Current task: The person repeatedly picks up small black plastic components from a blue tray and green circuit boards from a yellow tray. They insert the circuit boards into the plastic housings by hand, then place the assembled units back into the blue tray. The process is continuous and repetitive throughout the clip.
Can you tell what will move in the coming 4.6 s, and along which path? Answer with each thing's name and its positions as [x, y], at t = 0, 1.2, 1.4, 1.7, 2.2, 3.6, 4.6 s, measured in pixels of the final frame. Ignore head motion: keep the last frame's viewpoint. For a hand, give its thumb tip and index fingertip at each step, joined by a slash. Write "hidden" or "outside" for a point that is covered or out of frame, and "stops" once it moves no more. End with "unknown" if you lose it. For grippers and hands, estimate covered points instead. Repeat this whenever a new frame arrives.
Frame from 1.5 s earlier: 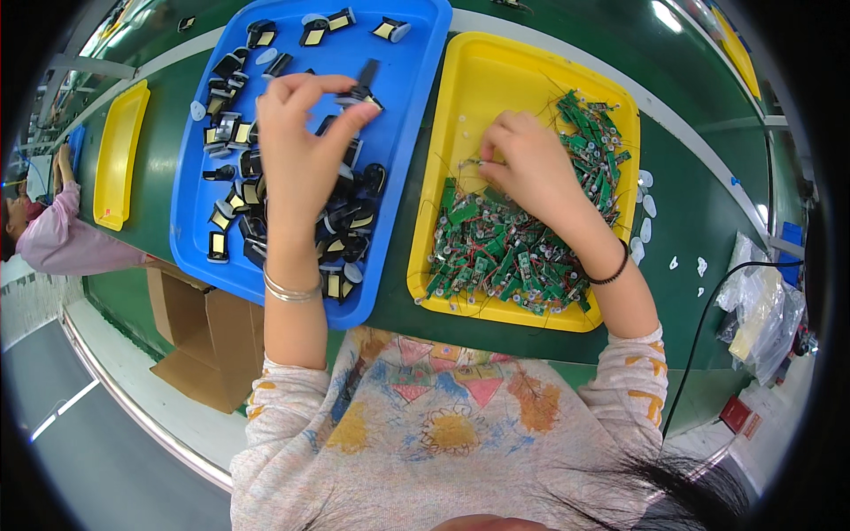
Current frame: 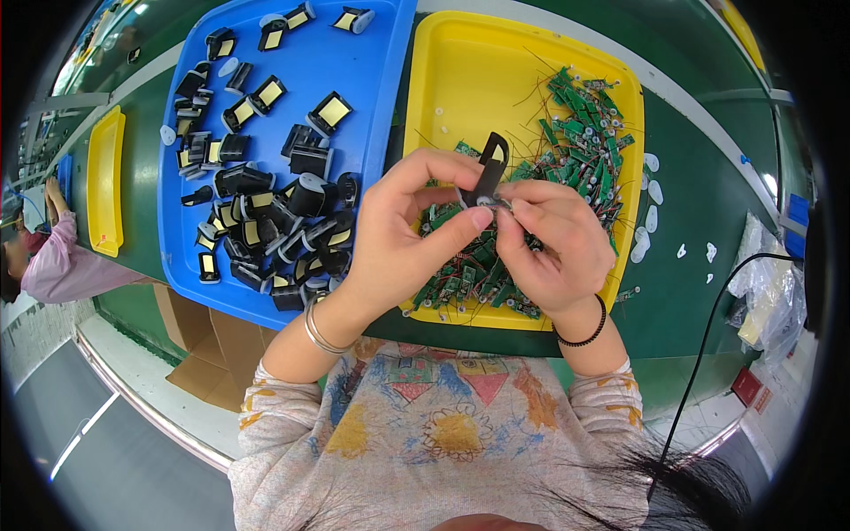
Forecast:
black plastic housing with grey cap: [486, 175] [480, 189] [471, 176] [474, 180] [462, 195] [466, 183] [458, 203]
green circuit board with wires: [513, 212] [510, 228] [501, 209] [503, 197] [492, 203] [471, 202] [467, 222]
left hand: [483, 218]/[477, 179] [471, 217]/[462, 199] [464, 207]/[451, 193] [475, 209]/[459, 162] [459, 186]/[472, 145] [458, 213]/[485, 142] [471, 242]/[495, 162]
right hand: [500, 208]/[519, 204] [485, 230]/[506, 209] [488, 219]/[497, 193] [503, 203]/[498, 181] [495, 215]/[498, 199] [480, 214]/[487, 210] [472, 235]/[483, 230]

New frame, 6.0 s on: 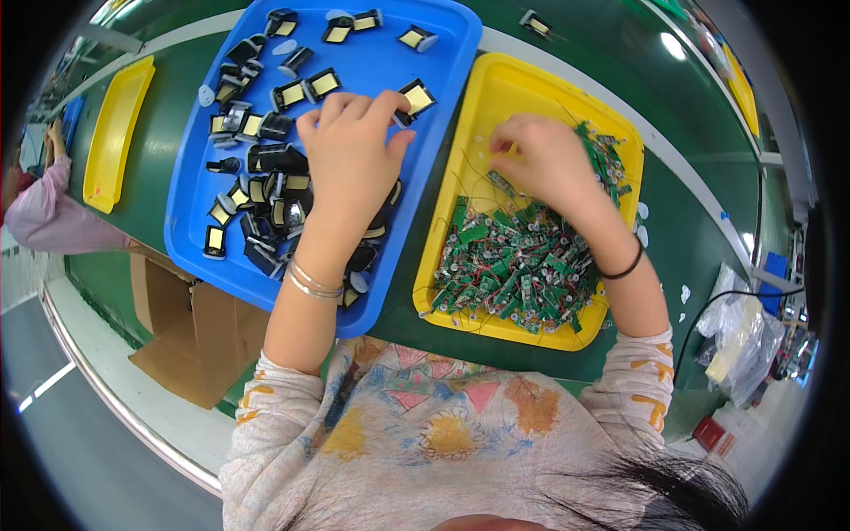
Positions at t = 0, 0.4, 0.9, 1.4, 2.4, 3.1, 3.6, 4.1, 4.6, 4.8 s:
black plastic housing with grey cap: [414, 100] [484, 150] [539, 200] [531, 207] [518, 200] [513, 199] [514, 207] stops
green circuit board with wires: [501, 183] [531, 147] [564, 222] [556, 231] [549, 233] [544, 230] [542, 237] [543, 237] [538, 242] [536, 245]
left hand: [406, 136]/[402, 111] [478, 185]/[472, 156] [519, 225]/[527, 196] [515, 234]/[517, 204] [525, 243]/[509, 207] [519, 237]/[505, 206] [519, 247]/[509, 219] [505, 248]/[499, 214] [513, 243]/[504, 207] [512, 245]/[502, 211]
right hand: [502, 163]/[504, 150] [527, 163]/[530, 149] [562, 226]/[581, 218] [552, 236]/[580, 234] [535, 238]/[561, 234] [531, 237]/[561, 233] [532, 247]/[564, 240] [535, 246]/[567, 242] [521, 252]/[557, 243] [520, 255]/[555, 246]

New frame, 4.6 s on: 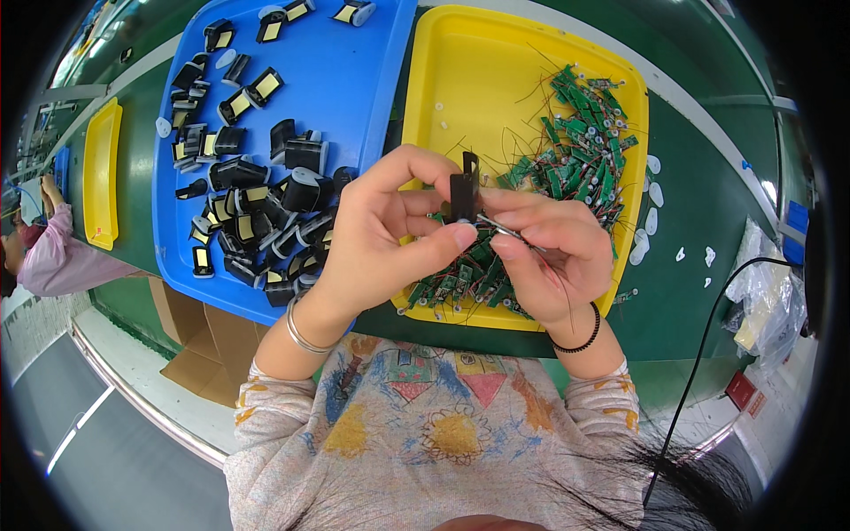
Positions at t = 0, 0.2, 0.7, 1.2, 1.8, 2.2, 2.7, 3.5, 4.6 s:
black plastic housing with grey cap: [464, 191] [460, 197] [433, 176] [448, 173] [455, 173] [449, 176] [468, 185] [478, 186] [438, 199]
green circuit board with wires: [502, 228] [499, 233] [481, 196] [482, 193] [476, 198] [480, 201] [496, 193] [486, 198] hidden
left hand: [471, 233]/[453, 191] [468, 236]/[447, 198] [445, 206]/[425, 179] [453, 208]/[444, 167] [456, 205]/[454, 162] [443, 175]/[448, 125] [460, 193]/[474, 136] [468, 206]/[482, 135] [474, 225]/[484, 156]
right hand: [485, 241]/[526, 228] [483, 246]/[523, 232] [558, 214]/[538, 141] [482, 206]/[484, 188] [484, 203]/[489, 182] [484, 218]/[485, 195] [501, 205]/[506, 187] [488, 218]/[491, 207] [475, 221]/[481, 206]

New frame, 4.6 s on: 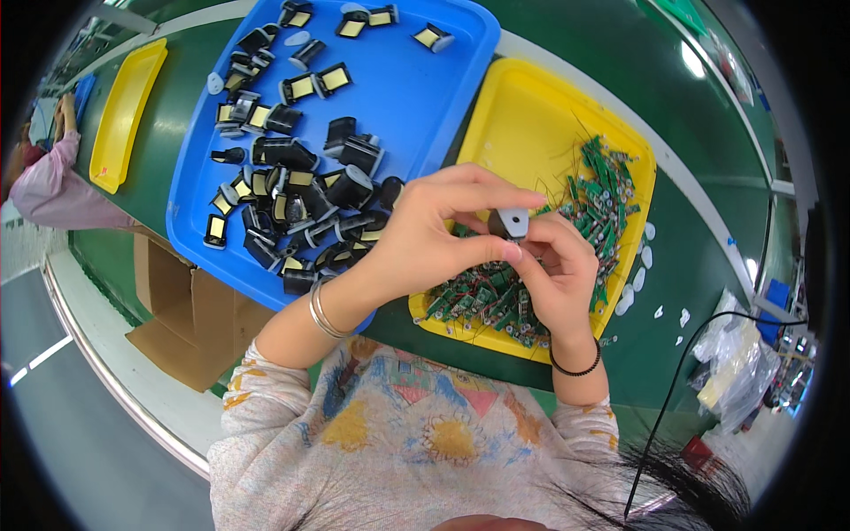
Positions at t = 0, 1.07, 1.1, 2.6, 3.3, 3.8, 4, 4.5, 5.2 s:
black plastic housing with grey cap: [509, 223] [561, 48] stops
black plastic housing with grey cap: [332, 80] [473, 157] [480, 161] [529, 204] [526, 211] [524, 212] [521, 202] [515, 212] [510, 229]
green circuit board with wires: hidden hidden hidden [538, 236] [532, 236] [534, 246] [530, 234] [532, 243] [539, 263]
left hand: [512, 252]/[533, 198] [469, 184]/[457, 153] [477, 193]/[467, 161] [515, 246]/[517, 213] [508, 241]/[509, 215] [504, 239]/[503, 219] [503, 235]/[502, 213] [509, 252]/[492, 224] [505, 271]/[474, 244]
right hand: [508, 249]/[516, 238] [478, 252]/[476, 233] [471, 259]/[467, 241] [538, 239]/[550, 228] [531, 248]/[536, 237] [525, 245]/[541, 224] [539, 240]/[547, 218] [529, 249]/[551, 244] [524, 268]/[543, 257]

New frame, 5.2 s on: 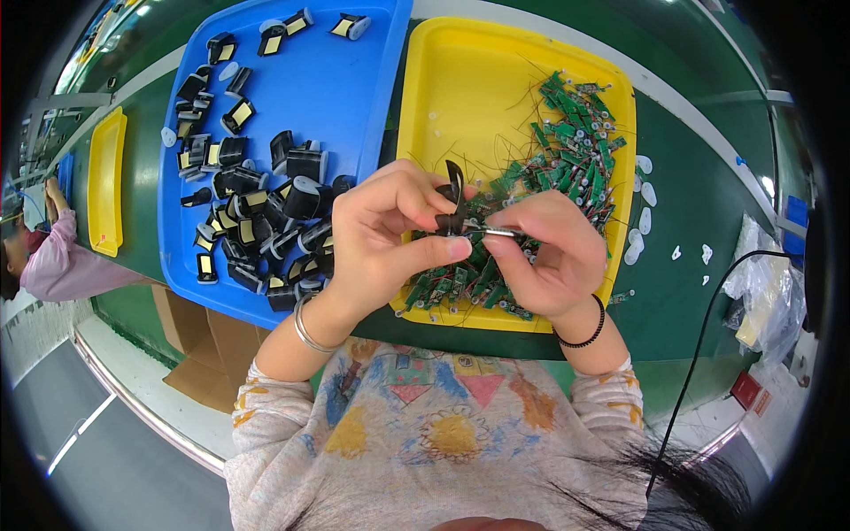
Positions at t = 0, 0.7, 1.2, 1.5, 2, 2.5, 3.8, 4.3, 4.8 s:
black plastic housing with grey cap: [453, 202] [470, 200] [477, 202] [482, 197] [493, 200] [489, 210] [490, 210] [495, 198] [489, 207]
green circuit board with wires: [499, 232] [492, 211] [489, 206] [487, 212] [486, 212] [480, 223] [483, 222] [468, 206] [471, 208]
left hand: [463, 249]/[419, 228] [458, 206]/[444, 152] [474, 214]/[455, 156] [460, 214]/[447, 160] [459, 218]/[446, 163] [466, 236]/[438, 175] [465, 211]/[455, 166] [468, 210]/[473, 160] [470, 224]/[471, 165]
right hand: [485, 241]/[499, 225] [492, 222]/[499, 198] [498, 215]/[504, 189] [493, 214]/[487, 210] [495, 217]/[485, 212] [496, 225]/[483, 220] [487, 223]/[486, 211] [473, 227]/[485, 213] [473, 232]/[480, 221]

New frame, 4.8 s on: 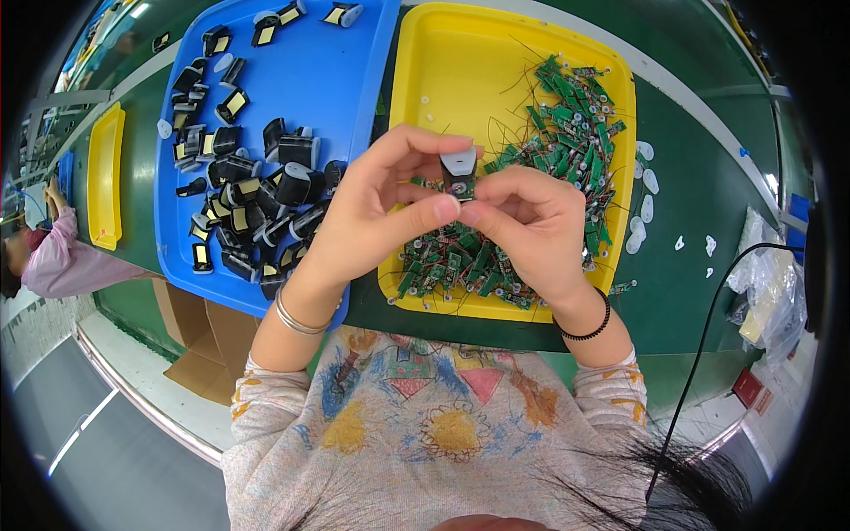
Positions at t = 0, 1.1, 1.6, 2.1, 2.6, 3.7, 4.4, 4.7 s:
black plastic housing with grey cap: [460, 173] [114, 267] outside outside outside outside hidden hidden
black plastic housing with grey cap: hidden hidden [292, 91] [297, 94] [256, 120] [413, 133] [450, 149] [451, 151]
green circuit board with wires: hidden hidden hidden hidden [476, 118] [520, 91] [478, 185] [478, 188]
left hand: [459, 206]/[460, 146] [449, 190]/[405, 86] [312, 120]/[291, 101] [297, 99]/[286, 91] [319, 86]/[298, 88] [419, 169]/[409, 135] [451, 204]/[443, 161] [450, 202]/[442, 163]
right hand: [462, 214]/[470, 204] [508, 148]/[515, 135] outside [457, 207]/[441, 165] [498, 121]/[505, 116] [484, 115]/[493, 97] [467, 194]/[497, 187] [468, 189]/[492, 194]

